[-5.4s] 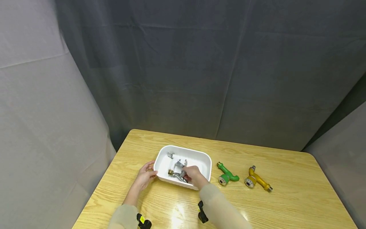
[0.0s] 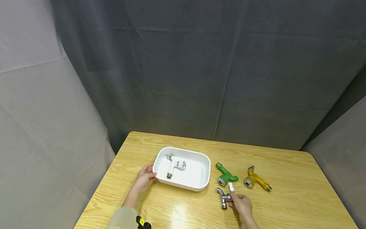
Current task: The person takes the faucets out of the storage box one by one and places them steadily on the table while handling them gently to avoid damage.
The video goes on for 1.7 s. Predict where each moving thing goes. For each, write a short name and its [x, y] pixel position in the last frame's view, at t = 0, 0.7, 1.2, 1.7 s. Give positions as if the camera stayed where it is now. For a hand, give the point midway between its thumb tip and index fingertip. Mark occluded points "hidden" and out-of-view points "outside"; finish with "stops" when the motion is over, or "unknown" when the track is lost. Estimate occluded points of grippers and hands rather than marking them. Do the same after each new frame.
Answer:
right hand: [236, 194] [236, 193] [240, 188] [236, 173]

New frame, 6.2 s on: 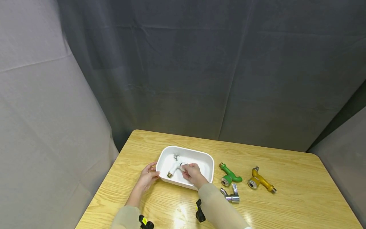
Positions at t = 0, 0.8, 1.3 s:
white faucet: [178, 165] [182, 165] [183, 158]
right hand: [191, 165] [196, 162] [198, 157]

